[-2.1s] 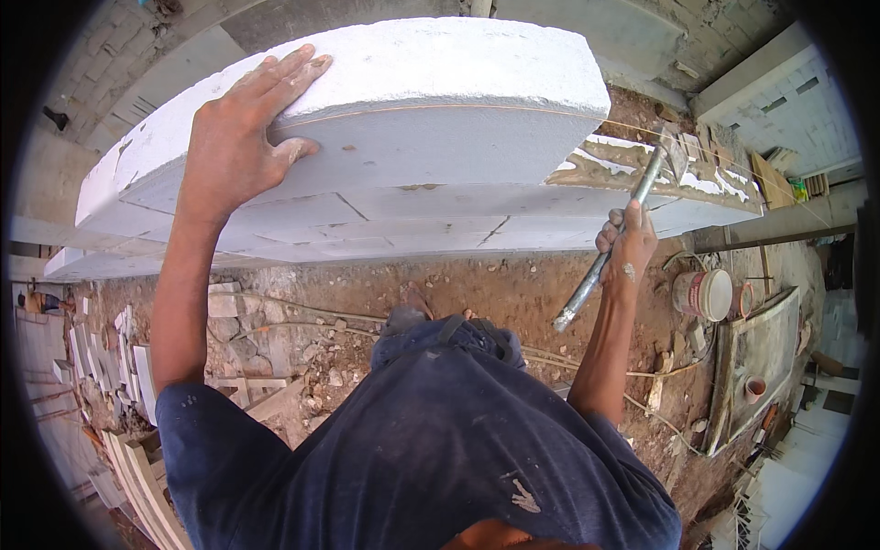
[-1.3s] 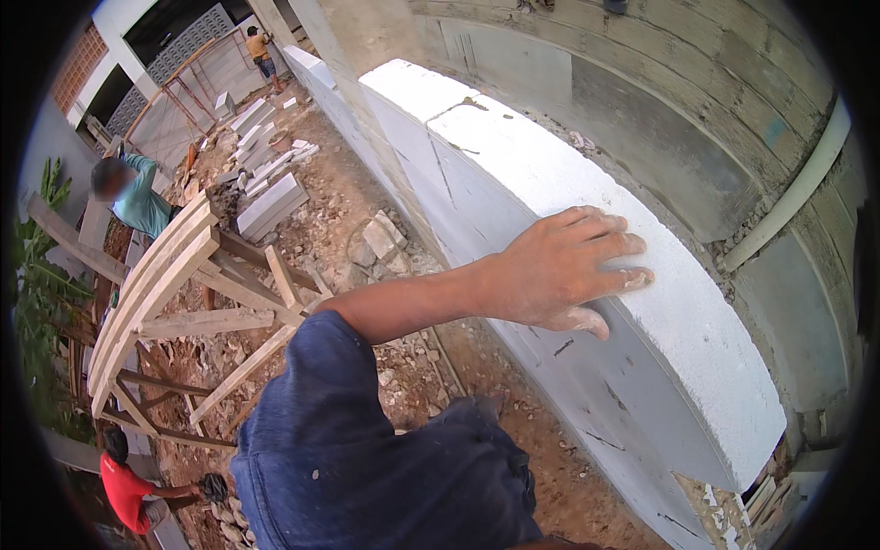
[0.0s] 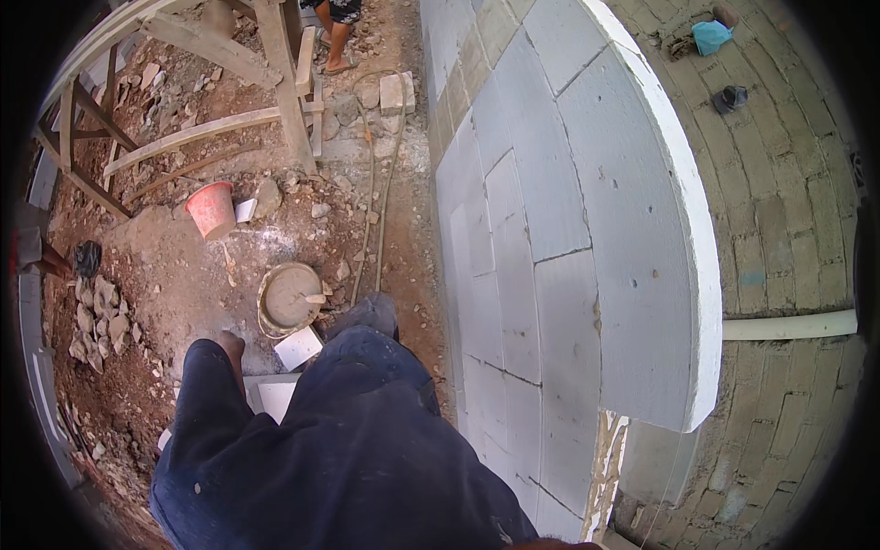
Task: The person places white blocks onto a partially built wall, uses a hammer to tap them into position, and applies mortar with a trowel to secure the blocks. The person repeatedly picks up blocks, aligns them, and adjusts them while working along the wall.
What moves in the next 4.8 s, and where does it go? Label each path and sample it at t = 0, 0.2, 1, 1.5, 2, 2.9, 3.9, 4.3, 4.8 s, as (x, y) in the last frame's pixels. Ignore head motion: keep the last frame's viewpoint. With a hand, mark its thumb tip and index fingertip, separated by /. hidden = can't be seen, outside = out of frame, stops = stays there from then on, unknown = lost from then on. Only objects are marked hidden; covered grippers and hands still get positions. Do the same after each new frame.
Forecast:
metal-handled hammer: hidden hidden (492, 431) (422, 353) (377, 373) hidden hidden hidden hidden
blue hand saw with teal handle: hidden (195, 458) (195, 458) (195, 458) (195, 458) (215, 441) (181, 347) stops
orange tape measure: hidden hidden hidden (278, 519) (278, 519) (278, 511) (227, 484) (220, 471) (220, 471)
left hand: (247, 338)/(239, 334) (340, 320)/(335, 314) (283, 428)/(284, 435) (360, 503)/(356, 501) (402, 546)/(400, 546) (290, 505)/(272, 508) (237, 481)/(219, 479) (225, 491)/(219, 494) (269, 520)/(272, 509)
right hand: (481, 424)/(474, 432) (484, 431)/(479, 440) (486, 443)/(485, 448) (421, 374)/(423, 376) (367, 392)/(365, 390) (237, 433)/(245, 434) (204, 411)/(211, 403) (233, 374)/(245, 366) (255, 384)/(269, 374)

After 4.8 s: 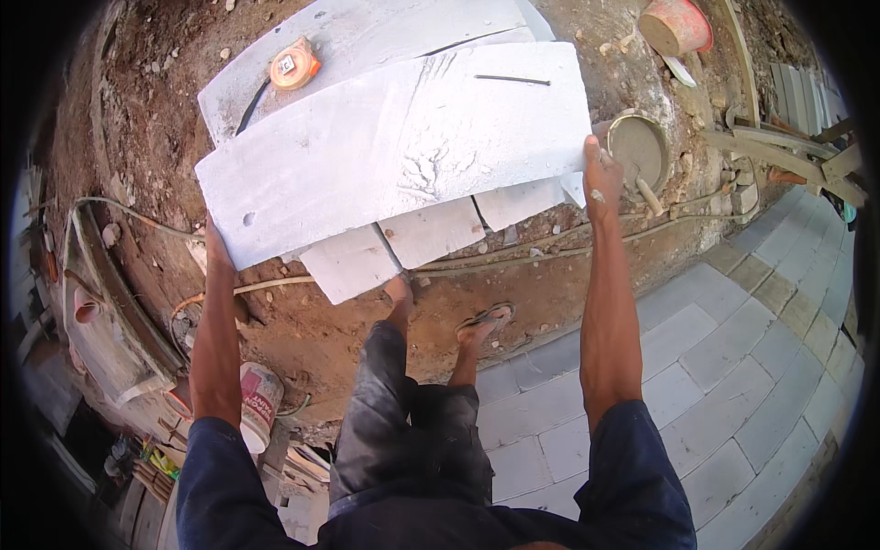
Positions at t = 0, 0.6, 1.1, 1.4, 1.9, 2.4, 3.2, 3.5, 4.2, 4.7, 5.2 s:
long white block: (399, 144) (379, 126) (380, 141) (388, 139) (430, 182) (466, 366) (480, 282) (505, 112) (513, 222) (559, 256) (659, 267)
long dark nail: (513, 80) (513, 80) (603, 219) hidden hidden hidden hidden hidden hidden hidden hidden
wooden-handled mortar trowel: (642, 184) (642, 184) (642, 184) (642, 184) (642, 184) (642, 184) (642, 184) (642, 184) (628, 172) (644, 174) (673, 194)
left hand: (211, 204)/(233, 194) (190, 198)/(205, 188) (194, 199)/(202, 191) (202, 201)/(216, 192) (224, 243)/(241, 232) (329, 340)/(327, 341) (392, 372)/(265, 262) unknown
right hand: (587, 135)/(583, 150) (566, 110)/(584, 90) (590, 234)/(590, 233) (605, 166)/(583, 157) (567, 165)/(561, 157) (571, 365)/(554, 367) (542, 305)/(520, 293) (509, 217)/(486, 215) (623, 186)/(627, 182) (634, 191)/(635, 193) (661, 232)/(660, 235)

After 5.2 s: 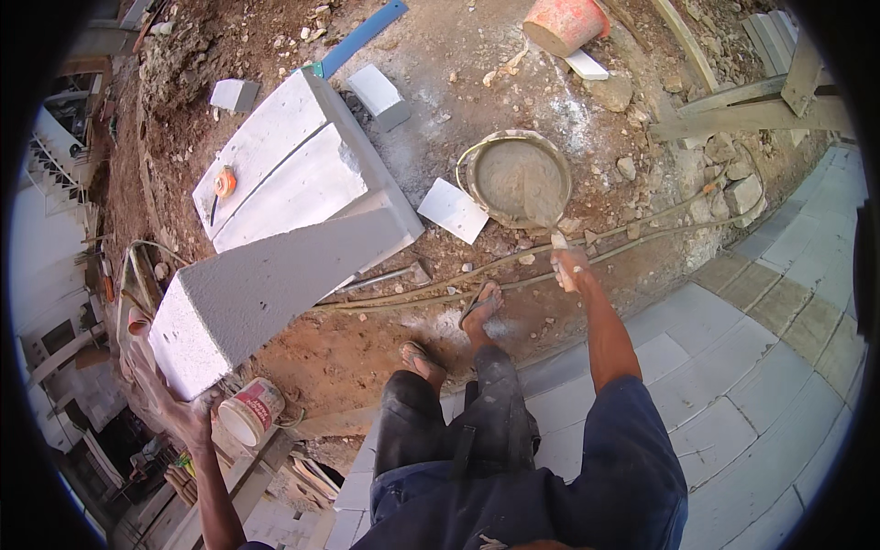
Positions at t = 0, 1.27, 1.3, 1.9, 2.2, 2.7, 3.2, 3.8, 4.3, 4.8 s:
long white block: (275, 285) (269, 302) (271, 302) (295, 275) (284, 282) (284, 285) (295, 283) (275, 299) (271, 296) (296, 273)
wooden-handled mortar trowel: (547, 213) (269, 200) (273, 196) (339, 338) (338, 369) (446, 224) (442, 142) (439, 226) (374, 300) (359, 344)
left hand: (216, 397)/(134, 348) (269, 329)/(210, 284) (270, 326)/(209, 283) (285, 313)/(227, 262) (281, 322)/(224, 263) (283, 321)/(214, 269) (280, 327)/(249, 291) (275, 353)/(265, 334) (269, 347)/(266, 332) (294, 324)/(240, 276)
right hand: (551, 259)/(554, 262) (328, 303)/(332, 234) (347, 307)/(357, 240) (377, 412)/(366, 397) (351, 473)/(361, 434) (464, 420)/(500, 351) (517, 173)/(516, 123) (458, 301)/(468, 295) (424, 385)/(438, 375) (354, 453)/(364, 440)

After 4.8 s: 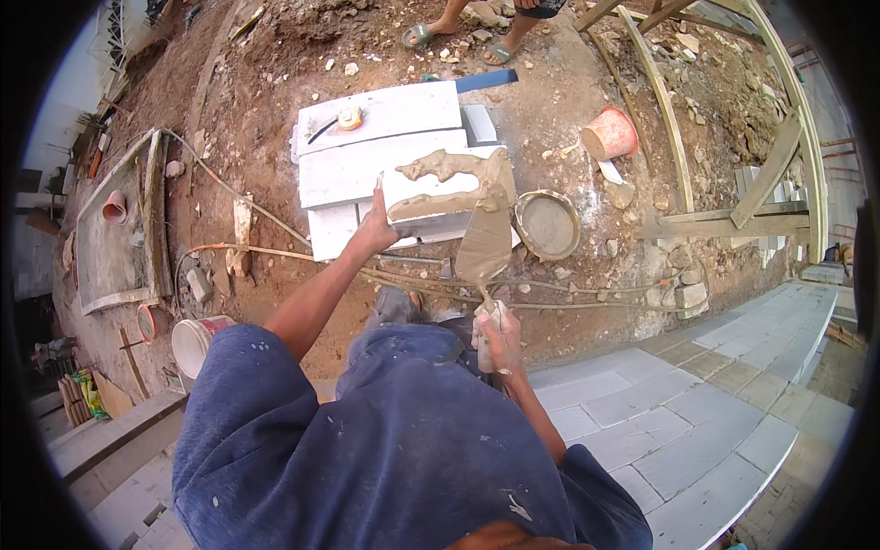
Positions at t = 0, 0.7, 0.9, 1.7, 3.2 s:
long white block: (440, 199) (462, 194) (450, 195) (403, 229) (417, 332)
wooden-handled mortar trowel: (485, 254) (514, 157) (586, 205) (560, 247) (560, 247)
left hand: (411, 235)/(384, 181) (425, 228)/(392, 168) (413, 231)/(379, 174) (366, 254)/(366, 240) (416, 289)/(432, 301)
right hand: (478, 316)/(480, 314) (550, 222)/(563, 192) (591, 275)/(614, 259) (508, 270)/(513, 227) (351, 357)/(426, 398)

